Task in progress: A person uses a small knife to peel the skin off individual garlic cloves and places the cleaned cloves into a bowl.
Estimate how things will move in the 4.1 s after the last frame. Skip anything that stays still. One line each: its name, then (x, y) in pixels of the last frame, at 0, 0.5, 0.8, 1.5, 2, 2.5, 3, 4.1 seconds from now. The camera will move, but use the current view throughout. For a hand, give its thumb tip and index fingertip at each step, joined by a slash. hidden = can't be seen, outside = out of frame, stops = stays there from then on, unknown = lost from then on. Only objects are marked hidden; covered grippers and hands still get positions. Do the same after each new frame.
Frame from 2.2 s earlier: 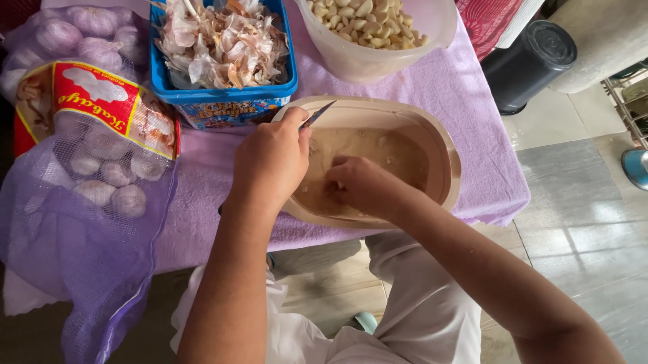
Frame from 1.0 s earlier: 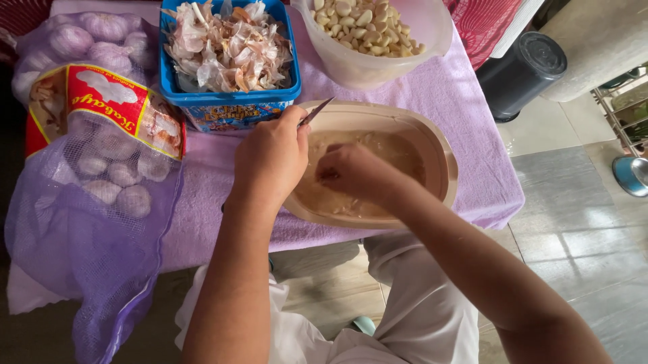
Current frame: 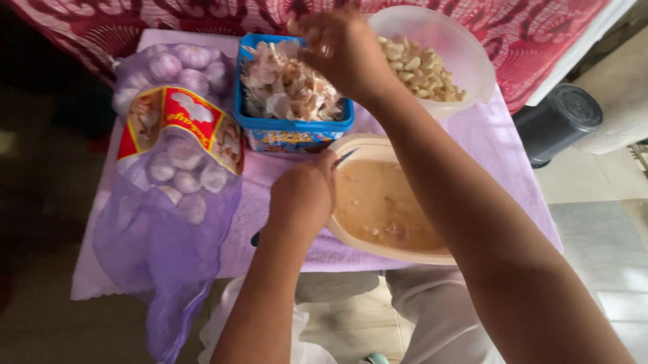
small knife with dark green handle: (306, 192) (308, 200) (319, 199) (339, 204) (374, 178) (397, 199) (404, 194) (414, 185)
pinch of wet garlic skins: (302, 32) (301, 59) hidden hidden hidden hidden hidden hidden
left hand: (335, 171)/(336, 159) (323, 191)/(330, 178) (339, 190)/(344, 182) (356, 199)/(368, 178) (382, 180)/(387, 144) (386, 178)/(389, 169) outside/(230, 354) (176, 200)/(145, 169)
right hand: (299, 53)/(299, 29) (314, 57)/(297, 57) unknown

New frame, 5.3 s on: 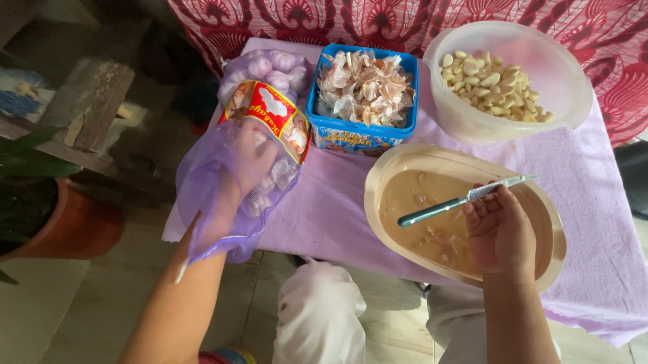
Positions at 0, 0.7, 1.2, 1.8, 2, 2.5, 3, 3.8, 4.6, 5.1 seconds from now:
small knife with dark green handle: (467, 199) (467, 197) (469, 198) (474, 197) (477, 200) (491, 207) (499, 207) (412, 184) (397, 201) (426, 201)
purple mesh bag of garlic: (248, 152) (248, 143) (246, 151) (248, 169) (246, 169) (249, 157) stops
garlic bulb: hidden hidden hidden hidden hidden hidden hidden (460, 193) (466, 207) (487, 184)
left hand: (263, 146)/(254, 130) (276, 135)/(263, 130) (271, 138)/(265, 142) (255, 237)/(254, 211) (202, 300)/(203, 271) (406, 260)/(435, 244) (449, 219)/(461, 197) (424, 188)/(442, 165) (407, 202)/(426, 185) (436, 201)/(462, 178)
right hand: (501, 188)/(488, 190) (505, 191)/(493, 188) (506, 192)/(495, 189) (509, 194)/(497, 194) (511, 191)/(503, 197) (521, 186)/(510, 182) (528, 190)/(517, 187) (475, 215)/(473, 207) (455, 212)/(461, 191) (481, 189)/(486, 167)

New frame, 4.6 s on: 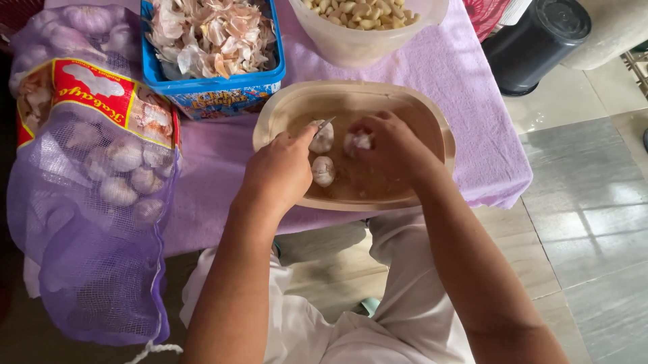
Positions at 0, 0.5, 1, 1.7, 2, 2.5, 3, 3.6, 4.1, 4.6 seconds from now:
small knife with dark green handle: (289, 160) (313, 151) (318, 156) (335, 152) (346, 148) (342, 145) (329, 149) (333, 134) (314, 118) (322, 135)
garlic bulb: (357, 143) (362, 114) (360, 108) (378, 100) (382, 98) (379, 102) (352, 123) (363, 123) (368, 123) (381, 118)
left hand: (298, 157)/(315, 132) (322, 148)/(341, 115) (319, 160)/(343, 128) (335, 159)/(357, 116) (359, 136)/(373, 101) (342, 153)/(353, 108) (338, 146)/(347, 99) (340, 124)/(349, 100) (318, 107)/(322, 82) (338, 121)/(337, 110)
right hand: (354, 150)/(355, 126) (365, 119)/(366, 94) (357, 123)/(368, 89) (369, 109)/(380, 89) (374, 103)/(377, 90) (371, 114)/(377, 90) (340, 137)/(342, 107) (361, 128)/(352, 111) (366, 135)/(361, 102) (387, 122)/(375, 106)

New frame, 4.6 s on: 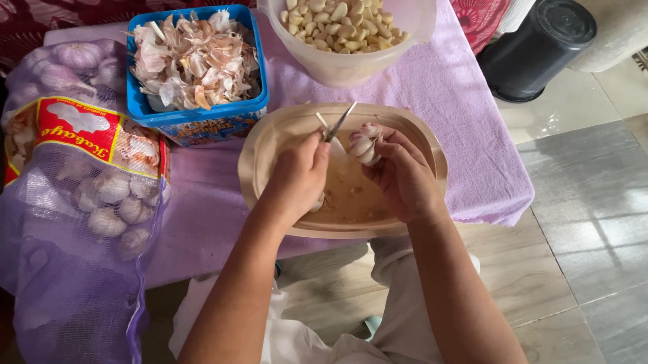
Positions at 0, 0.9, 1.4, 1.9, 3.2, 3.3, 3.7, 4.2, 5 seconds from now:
small knife with dark green handle: (312, 158) (340, 169) (338, 162) (352, 154) (312, 168) (314, 168) (315, 167) (319, 170) (326, 147)
garlic bulb: (367, 145) (363, 148) (365, 147) (376, 142) (379, 146) (378, 146) (382, 155) (386, 148) (354, 150)
left hand: (327, 144)/(328, 132) (352, 167)/(358, 123) (350, 161)/(359, 127) (362, 150)/(370, 119) (329, 156)/(323, 154) (327, 157)/(322, 159) (330, 160)/(324, 168) (336, 162)/(343, 146) (352, 135)/(338, 145)
right hand: (378, 144)/(365, 127) (370, 148)/(360, 118) (368, 148)/(365, 117) (374, 146)/(372, 120) (396, 135)/(379, 122) (395, 134)/(378, 121) (389, 130)/(382, 130) (351, 159)/(376, 135) (353, 155)/(342, 121)

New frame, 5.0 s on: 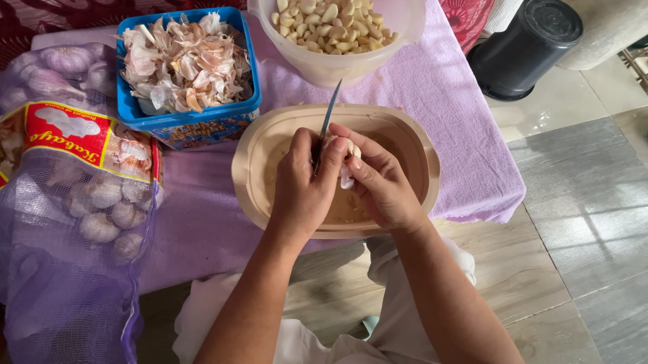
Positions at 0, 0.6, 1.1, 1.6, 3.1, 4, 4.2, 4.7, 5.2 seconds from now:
small knife with dark green handle: (318, 152) (314, 149) (299, 147) (308, 152) (310, 162) (307, 164) (298, 154) (284, 159) (320, 156)
garlic bulb: (345, 155) (341, 153) (343, 144) (330, 153) (344, 146) (331, 151) (331, 148) (367, 138) (334, 147)
left hand: (342, 140)/(330, 149) (326, 131)/(328, 142) (310, 136)/(306, 142) (338, 164)/(325, 140) (324, 156)/(324, 145) (325, 136)/(325, 142) (311, 127)/(321, 133) (301, 125)/(299, 128) (347, 153)/(339, 144)
right hand: (344, 160)/(333, 126) (349, 153)/(342, 124) (359, 148)/(349, 127) (345, 151)/(342, 129) (351, 152)/(352, 125) (346, 148)/(339, 132) (361, 147)/(348, 130) (374, 143)/(374, 120) (339, 158)/(344, 142)

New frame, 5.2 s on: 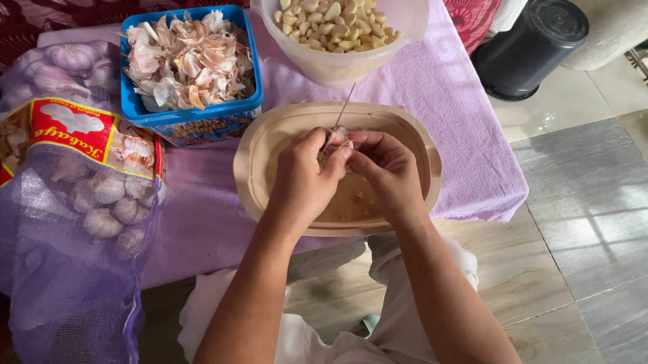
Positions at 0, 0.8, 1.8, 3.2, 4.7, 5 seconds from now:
small knife with dark green handle: (324, 150) (295, 145) (313, 150) (323, 147) (312, 149) (315, 149)
left hand: (351, 148)/(343, 139) (313, 130)/(319, 128) (343, 142)/(343, 144) (351, 149)/(342, 140) (335, 148)/(340, 144) (332, 145)/(334, 141)
right hand: (343, 152)/(348, 137) (352, 147)/(356, 133) (362, 141)/(354, 131) (353, 145)/(351, 119) (353, 154)/(352, 136) (342, 157)/(349, 131)

